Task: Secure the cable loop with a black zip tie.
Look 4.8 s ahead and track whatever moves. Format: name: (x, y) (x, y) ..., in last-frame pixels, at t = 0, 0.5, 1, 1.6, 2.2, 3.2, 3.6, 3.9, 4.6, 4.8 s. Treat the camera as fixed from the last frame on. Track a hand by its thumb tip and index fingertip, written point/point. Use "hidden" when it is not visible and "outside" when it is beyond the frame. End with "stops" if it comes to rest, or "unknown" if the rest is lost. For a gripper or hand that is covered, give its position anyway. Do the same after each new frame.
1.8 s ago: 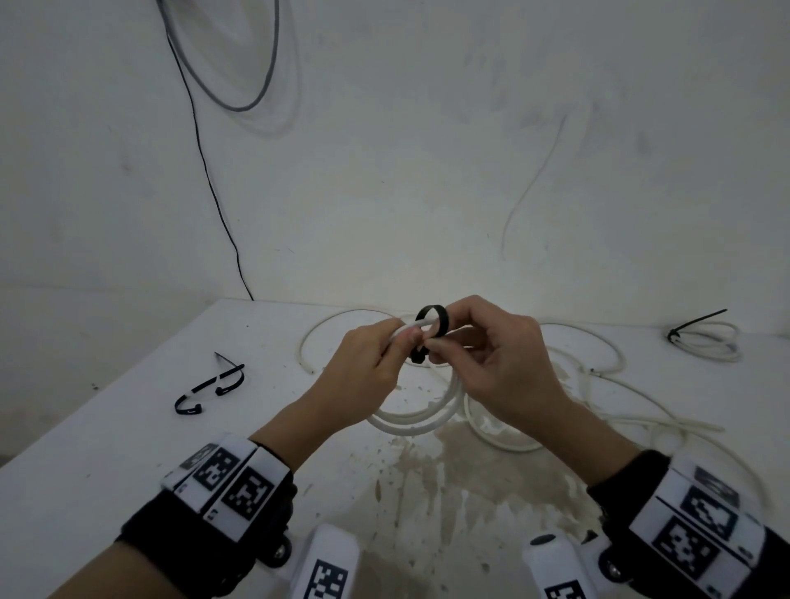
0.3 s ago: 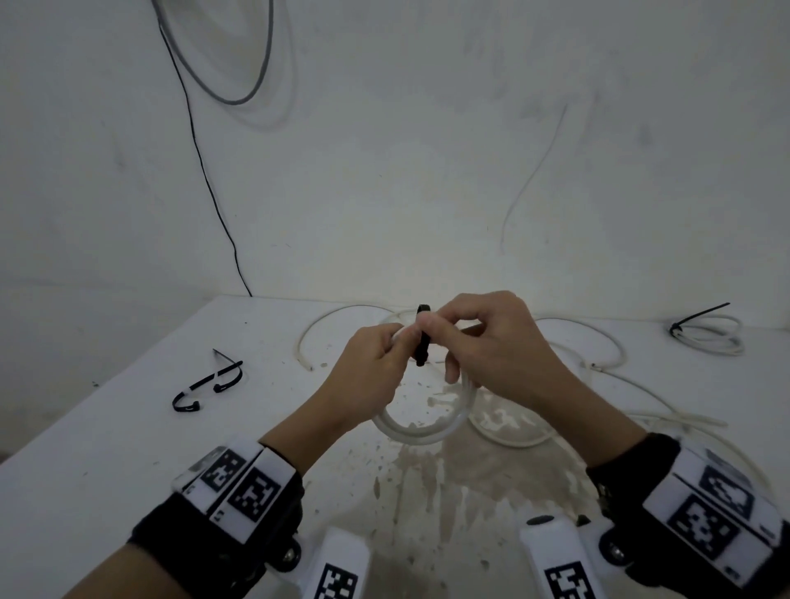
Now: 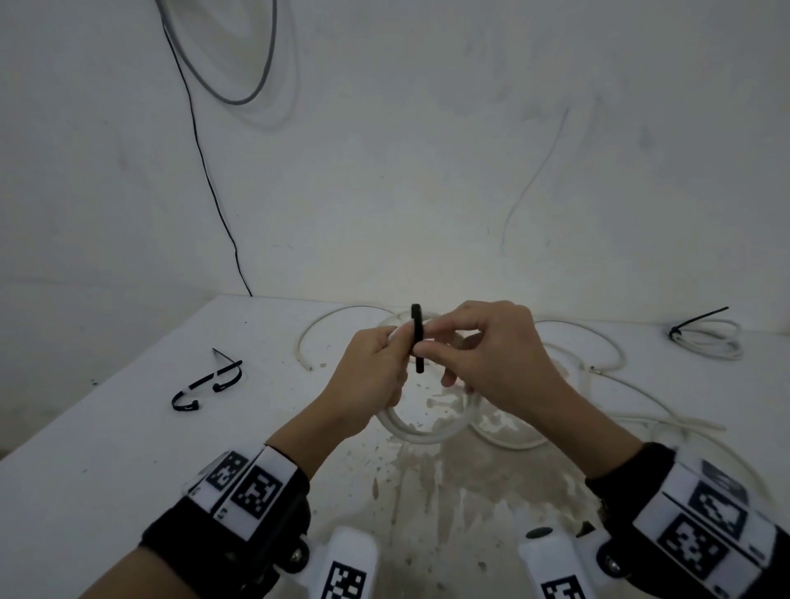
coiled white cable: (426, 385) (441, 372) (441, 372) (438, 401) (443, 473) (419, 467) (425, 437) (445, 390) (440, 363) (422, 337)
black zip tie: (418, 336) (405, 326) (409, 325) (435, 356) (482, 392) (463, 377) (473, 358) (497, 389) (460, 342) (459, 337)
left hand: (413, 319)/(405, 359) (399, 311)/(407, 342) (398, 306)/(395, 340) (412, 328)/(384, 354) (466, 384)/(453, 418) (458, 385)/(467, 417) (465, 372)/(459, 401) (455, 359)/(456, 386) (447, 331)/(470, 362) (447, 333)/(464, 361)
right hand: (416, 342)/(417, 334) (420, 377)/(427, 370) (426, 352)/(443, 367) (458, 380)/(445, 387) (472, 365)/(501, 380) (447, 337)/(488, 351) (466, 326)/(497, 347) (474, 380)/(480, 390) (466, 335)/(472, 359) (465, 334)/(466, 360)

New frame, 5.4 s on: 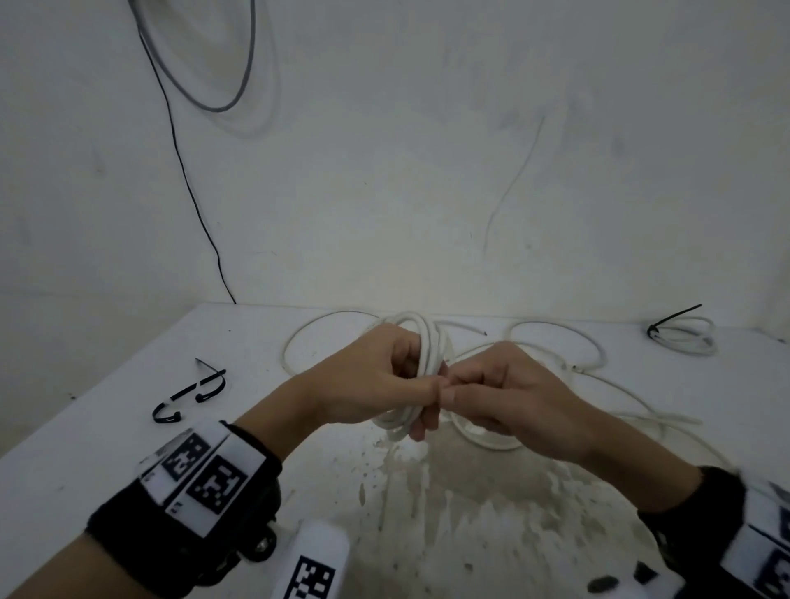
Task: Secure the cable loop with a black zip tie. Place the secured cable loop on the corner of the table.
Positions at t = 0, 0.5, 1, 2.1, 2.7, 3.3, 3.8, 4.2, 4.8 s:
coiled white cable: (413, 371) (407, 359) (437, 368) (479, 356) hidden hidden hidden hidden (716, 323)
black zip tie: hidden hidden (463, 354) (476, 279) hidden hidden hidden (712, 300) (712, 300)
long white cable: (496, 447) (496, 447) (496, 447) (496, 447) (496, 447) (496, 447) (496, 447) (496, 447) (520, 353)
left hand: (449, 386)/(449, 404) (474, 391)/(464, 408) (467, 385)/(433, 392) (446, 350)/(460, 370) unknown
right hand: (435, 390)/(431, 421) (458, 404)/(509, 435) (472, 358)/(494, 403) (528, 324)/(505, 340) unknown

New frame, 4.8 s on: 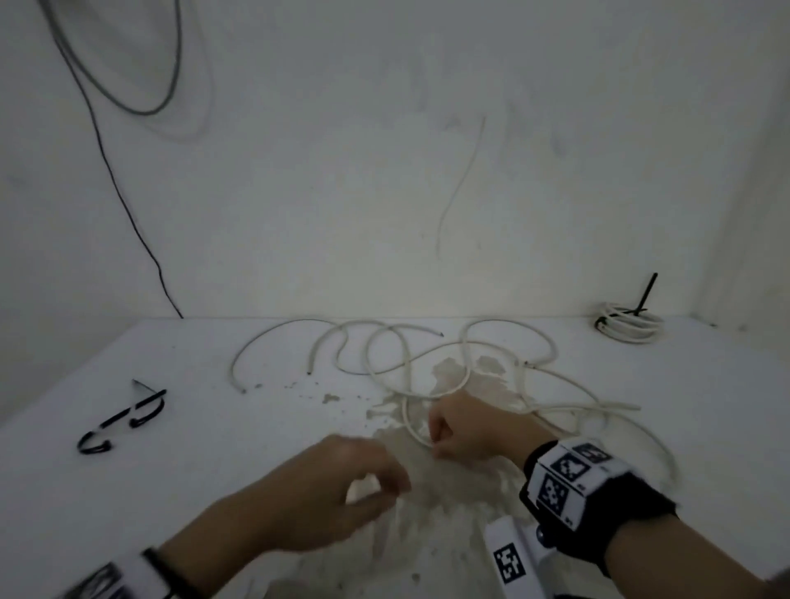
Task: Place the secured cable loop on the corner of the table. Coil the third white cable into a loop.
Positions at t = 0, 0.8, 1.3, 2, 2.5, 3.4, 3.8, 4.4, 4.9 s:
long white cable: (458, 376) (476, 262) (405, 377) (474, 342) (396, 321) (374, 358) (365, 373) (354, 363) (351, 368)

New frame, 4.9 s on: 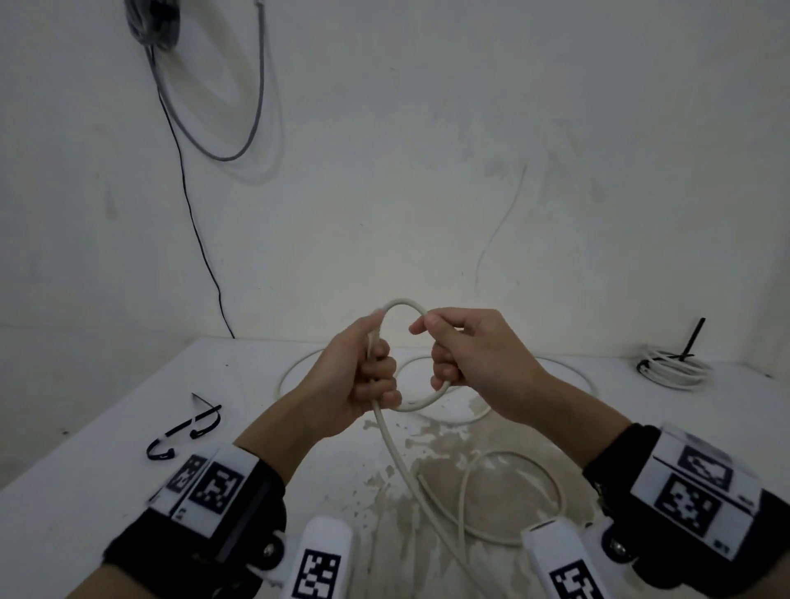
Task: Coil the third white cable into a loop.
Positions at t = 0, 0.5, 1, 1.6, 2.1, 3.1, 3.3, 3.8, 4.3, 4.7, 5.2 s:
long white cable: (405, 398) (399, 393) (357, 378) (417, 366) (389, 389) (391, 366) (395, 362) (393, 344) (335, 310) (397, 341) (393, 347)
left hand: (387, 320)/(376, 352) (363, 295)/(350, 345) (274, 276)/(268, 309) (369, 304)/(369, 342) (372, 303)/(388, 339) (364, 302)/(359, 332) (368, 291)/(370, 325) (342, 271)/(366, 300) (284, 263)/(280, 291) (392, 315)/(384, 352) (359, 312)/(362, 331)
right hand: (428, 317)/(410, 336) (437, 310)/(421, 331) (438, 426)/(488, 452) (410, 302)/(392, 311) (359, 348)/(351, 337) (408, 289)/(432, 310) (415, 278)/(438, 312) (429, 293)/(391, 321) (410, 343)/(477, 366) (414, 306)/(398, 296) (420, 267)/(423, 282)

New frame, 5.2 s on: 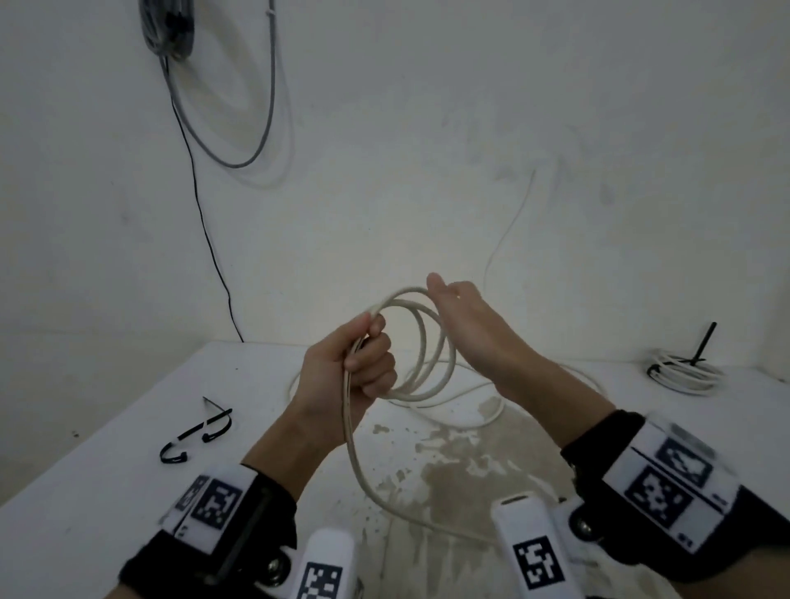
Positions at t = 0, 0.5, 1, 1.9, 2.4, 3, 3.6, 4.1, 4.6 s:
long white cable: (405, 352) (416, 369) (415, 355) (415, 335) (418, 338) (415, 340) (354, 321) (405, 342) (411, 340)
left hand: (372, 317)/(376, 336) (388, 320)/(393, 347) (388, 315)/(399, 329) (375, 284)/(413, 322) (383, 305)/(413, 320) (382, 282)/(384, 327) (302, 266)/(305, 309) (397, 337)/(379, 365) (410, 354)/(408, 365)
right hand: (432, 273)/(433, 287) (405, 310)/(399, 319) (449, 292)/(425, 327) (457, 275)/(453, 311) (451, 286)/(431, 310) (439, 283)/(421, 309) (413, 375)/(479, 406) (442, 325)/(427, 315) (413, 312)/(402, 315)

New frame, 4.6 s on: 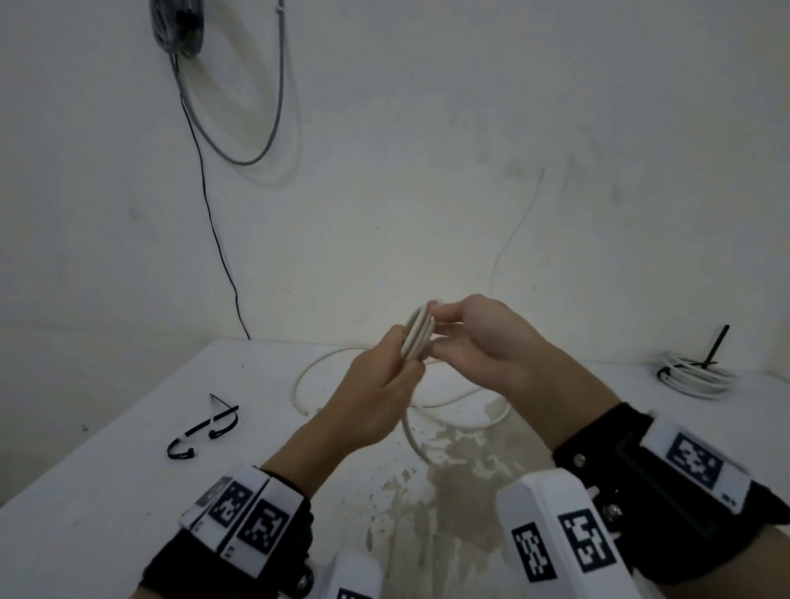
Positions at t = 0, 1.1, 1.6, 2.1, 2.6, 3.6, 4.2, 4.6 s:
long white cable: (418, 340) (436, 381) (391, 347) (405, 343) (422, 391) (409, 434) (434, 388) (420, 349)
left hand: (418, 354)/(415, 365) (415, 335)/(437, 361) (333, 300)/(347, 347) (342, 302)/(373, 347) (396, 320)/(383, 379) (421, 298)/(415, 376) (431, 304)/(422, 363) (379, 292)/(390, 341)
right hand: (421, 312)/(410, 314) (457, 299)/(477, 358) (378, 443)/(382, 401) (398, 398)/(404, 418) (417, 364)/(434, 312) (408, 339)/(421, 388) (440, 305)/(440, 337) (460, 318)/(438, 348)

